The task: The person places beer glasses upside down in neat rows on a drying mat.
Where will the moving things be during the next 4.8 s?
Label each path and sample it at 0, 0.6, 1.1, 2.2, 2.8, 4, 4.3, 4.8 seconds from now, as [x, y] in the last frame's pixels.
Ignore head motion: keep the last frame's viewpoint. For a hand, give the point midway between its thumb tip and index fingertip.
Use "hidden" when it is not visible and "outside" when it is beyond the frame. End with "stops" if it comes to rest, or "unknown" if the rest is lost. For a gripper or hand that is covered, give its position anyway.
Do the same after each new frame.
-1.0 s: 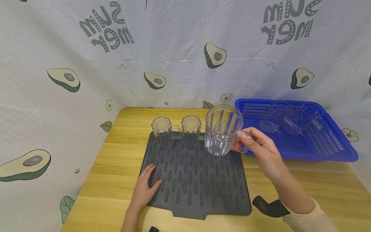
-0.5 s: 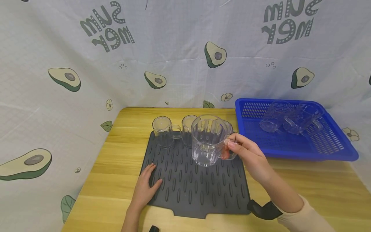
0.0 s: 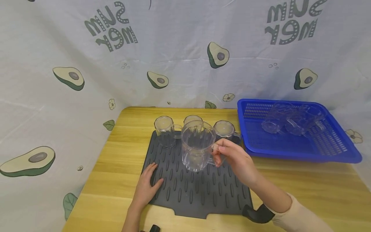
clear beer glass with handle: [197, 146] [186, 151] [185, 153] [184, 157] [183, 172] [185, 182] stops
left hand: [166, 173] [166, 173] [167, 171] [190, 159] [187, 157] [190, 160] stops
right hand: [225, 152] [212, 158] [210, 160] [209, 168] [207, 187] [209, 185] [212, 175] [213, 166]

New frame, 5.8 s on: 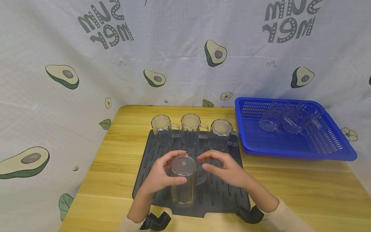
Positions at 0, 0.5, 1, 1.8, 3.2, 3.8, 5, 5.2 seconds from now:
clear beer glass with handle: [183, 180] [185, 180] [184, 180] [179, 183] [164, 159] [157, 152] stops
left hand: [192, 166] [194, 169] [193, 171] [187, 172] [162, 154] [155, 148] stops
right hand: [208, 163] [205, 166] [203, 170] [200, 175] [182, 156] [176, 152] [180, 147] [183, 148]

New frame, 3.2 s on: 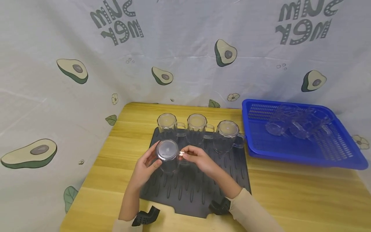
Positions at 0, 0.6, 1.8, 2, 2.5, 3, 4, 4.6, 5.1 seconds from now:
clear beer glass with handle: [169, 157] [162, 150] stops
left hand: [167, 152] [160, 146] [161, 147] [160, 149] [164, 161] [166, 168] [167, 171] stops
right hand: [187, 156] [181, 151] [185, 146] [188, 147] [199, 148] [217, 145] [285, 127] [306, 125] [306, 125]

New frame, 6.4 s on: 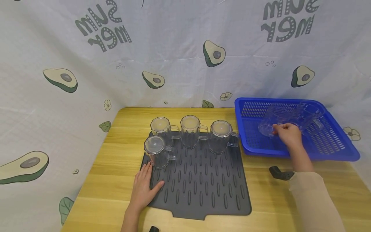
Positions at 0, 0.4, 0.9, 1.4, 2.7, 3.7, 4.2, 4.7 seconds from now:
clear beer glass with handle: [272, 121] [273, 122] [274, 125] [272, 122] [271, 116] [257, 120] [251, 123] [238, 130]
right hand: [283, 127] [286, 124] [288, 122] [291, 120] [297, 119] [287, 124] [282, 129] [271, 136]

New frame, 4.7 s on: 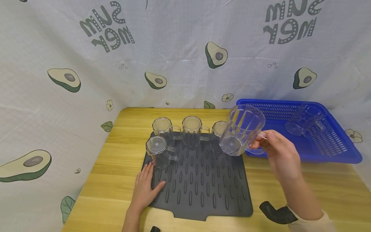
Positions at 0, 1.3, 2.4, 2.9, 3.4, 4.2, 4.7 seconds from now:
clear beer glass with handle: [241, 130] [209, 146] [199, 150] [200, 152] [197, 155] [195, 163] [194, 171]
right hand: [273, 137] [238, 152] [226, 156] [225, 157] [223, 160] [220, 174] [219, 184]

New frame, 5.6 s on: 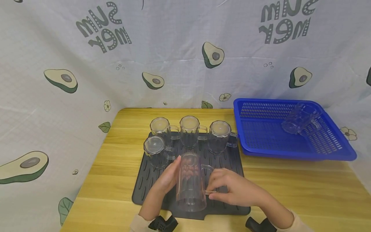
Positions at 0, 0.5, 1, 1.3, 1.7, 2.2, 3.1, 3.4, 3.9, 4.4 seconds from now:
clear beer glass with handle: [191, 182] [190, 186] [190, 185] [190, 187] [191, 186] [191, 185] [193, 185] [193, 182] [193, 169] [192, 159]
left hand: [195, 159] [198, 165] [195, 161] [196, 162] [197, 166] [200, 169] [202, 174] [202, 171] [197, 161] [193, 154]
right hand: [215, 199] [215, 199] [219, 181] [219, 174] [218, 171] [215, 170] [214, 176] [213, 173] [213, 165] [210, 156]

